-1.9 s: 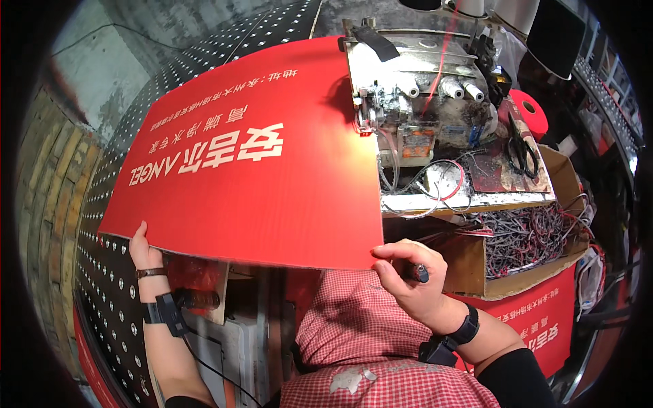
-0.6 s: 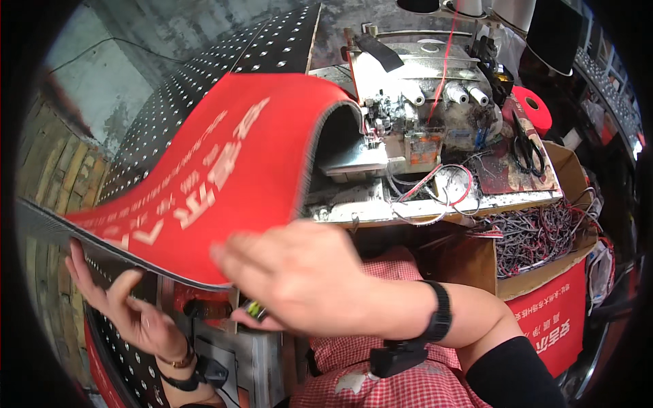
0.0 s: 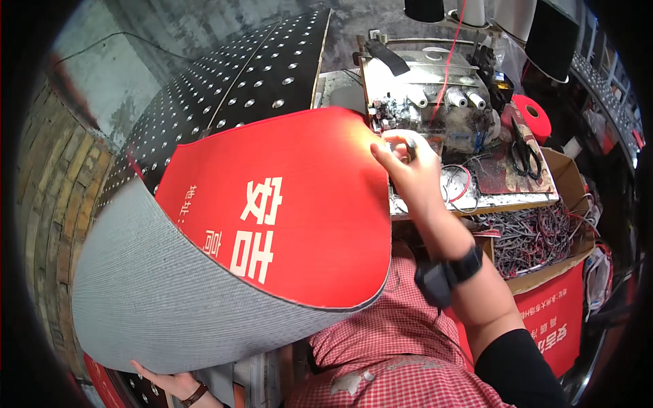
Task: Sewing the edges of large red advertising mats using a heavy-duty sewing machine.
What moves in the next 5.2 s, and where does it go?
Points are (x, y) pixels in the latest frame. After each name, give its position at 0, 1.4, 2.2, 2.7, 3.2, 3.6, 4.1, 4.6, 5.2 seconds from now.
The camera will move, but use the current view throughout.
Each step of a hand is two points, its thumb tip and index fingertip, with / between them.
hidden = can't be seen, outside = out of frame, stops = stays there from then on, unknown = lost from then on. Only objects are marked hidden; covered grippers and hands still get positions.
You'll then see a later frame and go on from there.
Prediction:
red ANGEL advertising mat: (240, 245) (276, 250) (264, 210) (270, 182) (279, 144) (287, 117) (290, 89) (271, 95) (285, 84)
small black and green lighter: (410, 150) (413, 268) (419, 270) (426, 275) (428, 282) (427, 267) (422, 251) (398, 248) (362, 163)
left hand: (130, 363)/(136, 350) (134, 389)/(134, 369) (157, 344)/(163, 331) (156, 299)/(158, 288) (156, 242)/(154, 234) (169, 192)/(166, 186) (184, 150)/(181, 145) (168, 155)/(162, 162) (329, 128)/(334, 121)
right hand: (376, 151)/(388, 144) (381, 267)/(386, 225) (386, 266)/(387, 241) (391, 272)/(391, 248) (394, 278)/(391, 259) (401, 254)/(395, 240) (397, 244)/(394, 232) (388, 257)/(386, 244) (366, 141)/(351, 168)

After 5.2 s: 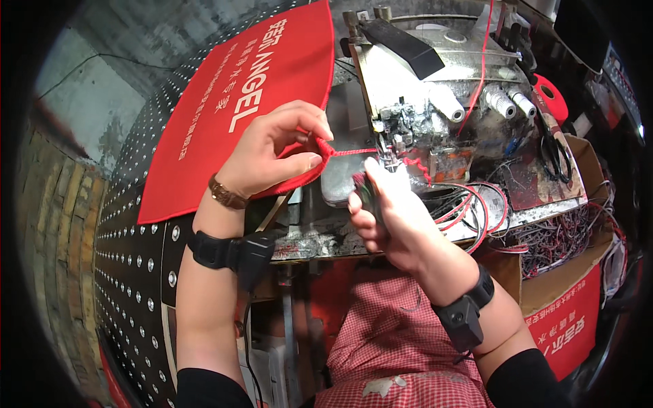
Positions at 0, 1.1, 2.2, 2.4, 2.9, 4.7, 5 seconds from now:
red ANGEL advertising mat: (245, 102) (253, 104) (201, 228) (222, 267) outside hidden hidden
small black and green lighter: (367, 198) (348, 190) (283, 99) (360, 161) hidden hidden hidden
left hand: (317, 154)/(322, 145) (320, 157)/(316, 147) (229, 404)/(199, 357) (169, 305)/(136, 278) (131, 403)/(111, 395) outside (138, 359)/(132, 338)
right hand: (370, 165)/(352, 207) (353, 160)/(339, 201) (260, 146)/(254, 132) (327, 220)/(289, 172) unknown

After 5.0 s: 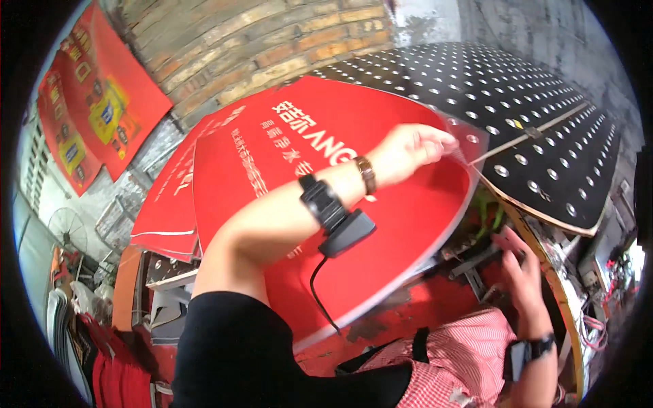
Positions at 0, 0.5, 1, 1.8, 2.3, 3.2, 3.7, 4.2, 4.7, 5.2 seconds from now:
red ANGEL advertising mat: (321, 194) (397, 213) (513, 252) (520, 246) (543, 232) (575, 200) (585, 185) (584, 169) (543, 227) (521, 248)
small black and green lighter: hidden (523, 231) (572, 312) (594, 309) (572, 344) (578, 358) (600, 307) (599, 288) (577, 326) (598, 292)
left hand: (424, 145)/(432, 133) (238, 263)/(247, 245) (364, 172)/(383, 173) (313, 202)/(325, 198) (389, 192)/(389, 178) (471, 140)/(469, 135) (501, 130)/(498, 122) (541, 152)/(536, 126) (351, 185)/(326, 153) (268, 170)/(274, 161)
right hand: (502, 256)/(502, 236) (515, 223)/(510, 224) (570, 297)/(565, 293) (591, 295)/(587, 293) (571, 325)/(586, 314) (575, 336)/(578, 332) (598, 294)/(600, 293) (594, 282)/(613, 262) (581, 311)/(569, 324) (593, 284)/(602, 273)

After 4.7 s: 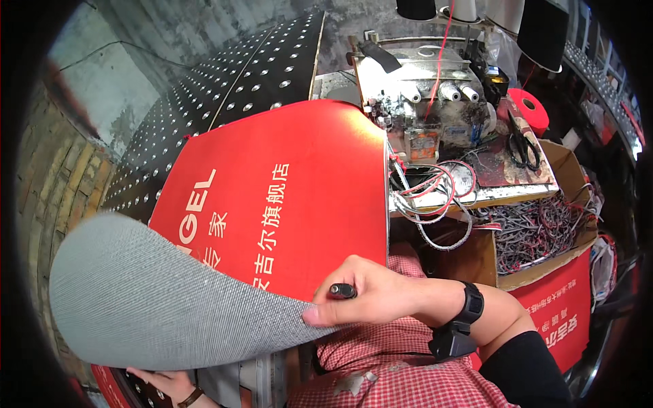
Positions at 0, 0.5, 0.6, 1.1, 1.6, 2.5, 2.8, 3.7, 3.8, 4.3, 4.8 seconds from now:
red ANGEL advertising mat: (235, 245) (232, 289) (235, 291) (251, 269) (258, 255) (260, 209) (260, 193) (273, 128) (273, 121) (259, 101) (229, 216)
small black and green lighter: (341, 292) (384, 169) (387, 172) (395, 218) (405, 243) (420, 266) (421, 270) (419, 223) (413, 206) (387, 178) (275, 327)
left hand: (149, 362)/(126, 364) (130, 396)/(130, 381) (131, 391)/(132, 375) (138, 365)/(146, 348) (143, 363)/(153, 345) (152, 327)/(159, 313) (148, 300)/(152, 289) (160, 203)/(158, 198) (163, 195)/(162, 190) (165, 170)/(162, 166) (159, 320)/(152, 293)
right hand: (314, 291)/(330, 299) (365, 177)/(368, 151) (368, 181)/(370, 156) (374, 217)/(381, 183) (377, 246)/(387, 207) (386, 269)/(385, 241) (389, 271)/(385, 247) (391, 217)/(390, 210) (389, 201)/(389, 193) (378, 173)/(380, 153) (271, 319)/(258, 296)

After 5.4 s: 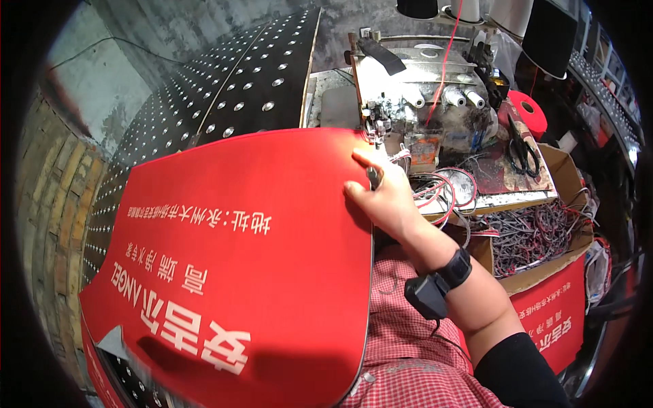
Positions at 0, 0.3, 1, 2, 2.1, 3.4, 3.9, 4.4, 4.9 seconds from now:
red ANGEL advertising mat: (230, 260) (240, 266) (254, 228) (260, 144) (261, 141) (219, 232) (232, 264) (245, 266) (246, 224)
small black and green lighter: (373, 177) (382, 190) (397, 215) (420, 241) (418, 234) (328, 309) (375, 160) (386, 172) (401, 238)
right hand: (351, 181)/(359, 151) (364, 193)/(366, 166) (377, 211)/(384, 185) (389, 233)/(391, 224) (389, 227)/(391, 218) (283, 336)/(309, 347) (348, 169)/(356, 143) (370, 177)/(370, 155) (366, 250)/(381, 201)

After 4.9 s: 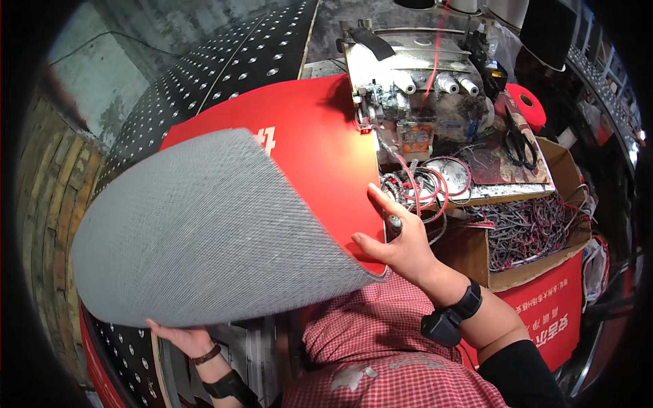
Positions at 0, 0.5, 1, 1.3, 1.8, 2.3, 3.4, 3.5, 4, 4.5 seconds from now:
red ANGEL advertising mat: (240, 209) (230, 162) (224, 264) (244, 225) (249, 179) (249, 133) (250, 99) (248, 105) (236, 76) (244, 71)
small black and green lighter: (394, 224) (391, 260) (388, 292) (389, 284) (402, 288) (427, 290) (557, 177) (543, 175) (381, 168) (321, 149)
bunch of red and grey edge trimmings: (418, 192) (418, 192) (418, 192) (418, 192) (418, 192) (418, 192) (525, 165) (549, 174) hidden hidden
left hand: (143, 321)/(154, 300) (146, 295)/(96, 222) (111, 382)/(105, 346) (162, 350)/(165, 334) (167, 297)/(164, 285) (150, 234)/(150, 227) (165, 150)/(164, 149) (157, 156)/(157, 155) (292, 125)/(307, 121) (292, 125)/(292, 116)
right hand: (358, 236)/(374, 187) (366, 244)/(374, 198) (360, 296)/(374, 242) (359, 289)/(371, 236) (367, 290)/(372, 246) (391, 278)/(384, 257) (554, 190)/(559, 163) (566, 199)/(569, 173) (377, 174)/(360, 169) (324, 127)/(313, 159)

